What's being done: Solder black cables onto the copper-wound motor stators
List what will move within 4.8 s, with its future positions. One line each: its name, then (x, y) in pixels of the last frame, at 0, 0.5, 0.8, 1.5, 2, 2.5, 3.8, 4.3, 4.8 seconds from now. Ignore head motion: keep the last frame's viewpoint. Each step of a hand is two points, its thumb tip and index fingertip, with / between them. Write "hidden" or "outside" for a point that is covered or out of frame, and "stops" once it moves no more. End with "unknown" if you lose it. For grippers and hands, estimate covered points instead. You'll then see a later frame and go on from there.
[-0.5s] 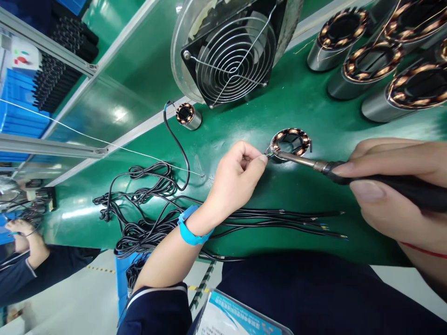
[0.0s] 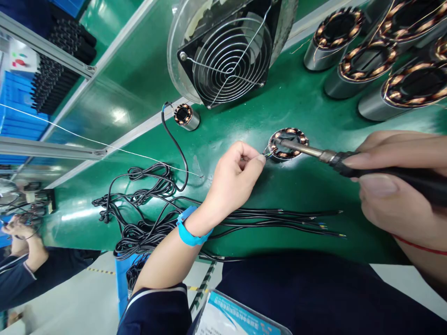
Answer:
soldering iron: (367, 169) (360, 158) (337, 161) (318, 160) (323, 155) (375, 161) hidden hidden (356, 151)
black power cable: (244, 161) (244, 161) (245, 161) (243, 165) (246, 163) (247, 164) (253, 167) stops
left hand: (264, 155)/(254, 162) (264, 156)/(256, 162) (263, 156)/(255, 163) (268, 156)/(265, 165) (259, 157)/(262, 164) (267, 159)/(267, 164) stops
right hand: (350, 176)/(334, 167) (308, 158)/(323, 110) (287, 164)/(292, 119) (277, 161)/(279, 122) (282, 161)/(274, 126) (313, 146)/(319, 99) unknown

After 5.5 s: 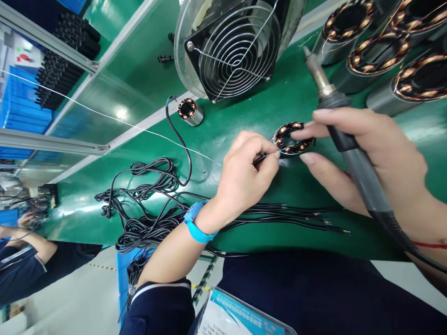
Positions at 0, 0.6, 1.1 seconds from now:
soldering iron: (349, 151) (311, 155) (314, 160)
copper-wound motor stator: (292, 140) (288, 152) (288, 156)
black power cable: (259, 159) (248, 160) (257, 160)
left hand: (273, 151)/(276, 157) (266, 150)/(256, 157) (275, 146)/(268, 162)
right hand: (301, 155)/(306, 108) (282, 158)/(270, 130) (283, 159)/(273, 141)

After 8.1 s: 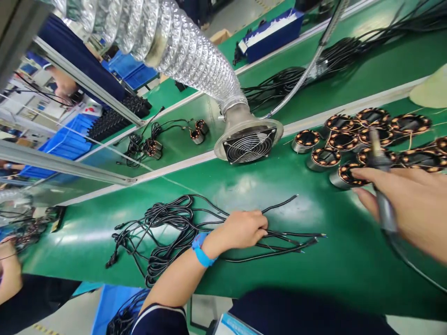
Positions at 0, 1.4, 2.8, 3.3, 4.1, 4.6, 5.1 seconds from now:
soldering iron: (383, 191) (297, 203) (302, 199) (305, 199) (318, 202) (309, 202) (313, 200)
copper-wound motor stator: (347, 177) (280, 199) (286, 196) (287, 194) (289, 190) stops
black power cable: (255, 228) (247, 204) (258, 208) (263, 218) (261, 209) (258, 205) (266, 209)
left hand: (263, 233)/(260, 233) (253, 200)/(256, 207) (276, 205)/(273, 211) (284, 220)/(291, 221) (280, 210)/(276, 200) (270, 186)/(258, 202) (284, 200)/(278, 212)
right hand: (359, 191)/(352, 174) (280, 205)/(275, 190) (289, 200)/(279, 185) (295, 197)/(280, 185) (290, 203)/(288, 187) (282, 207)/(283, 186) (288, 204)/(289, 185)

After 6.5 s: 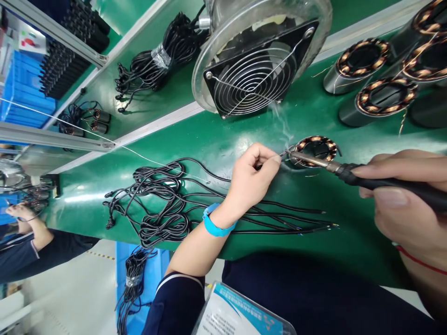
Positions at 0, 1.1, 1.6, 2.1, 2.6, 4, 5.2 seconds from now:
soldering iron: (370, 179) (366, 178) (372, 167) (380, 172) (339, 165) (406, 212) (401, 207)
black power cable: (259, 165) (259, 163) (257, 163) (257, 164) (256, 162) (266, 174) (268, 174)
left hand: (279, 157)/(276, 164) (280, 155)/(275, 162) (279, 154)/(275, 161) (279, 153)/(275, 160) (276, 155)/(273, 160) (283, 169)/(282, 174) (283, 167)/(282, 173)
right hand: (365, 184)/(352, 173) (360, 186)/(348, 179) (345, 181)/(344, 158) (306, 173)/(316, 124) (300, 166)/(309, 128) (381, 212)/(383, 206) (359, 208)/(365, 195)

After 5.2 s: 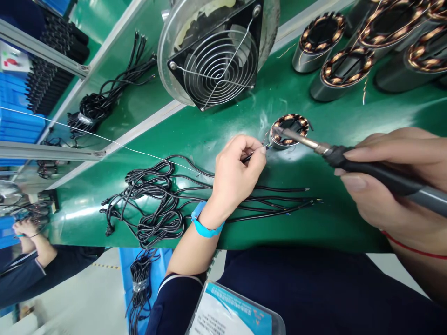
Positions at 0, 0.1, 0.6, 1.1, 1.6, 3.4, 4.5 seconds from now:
soldering iron: (360, 166) (358, 160) (316, 143) (306, 144) (311, 145) hidden (322, 141)
copper-wound motor stator: (288, 132) (288, 132) (286, 133) (280, 134) (278, 135) (289, 135) (287, 131)
black power cable: (247, 157) (247, 157) (247, 157) (243, 160) (247, 162) (256, 164) (264, 159)
left hand: (260, 149)/(259, 154) (259, 149)/(259, 154) (259, 149)/(259, 154) (263, 149)/(265, 156) (258, 152)/(266, 157) (267, 155)/(273, 157) (277, 151)/(282, 151)
right hand: (326, 174)/(329, 160) (320, 168)/(318, 148) (281, 150)/(277, 110) (278, 150)/(272, 119) (283, 150)/(272, 119) unknown

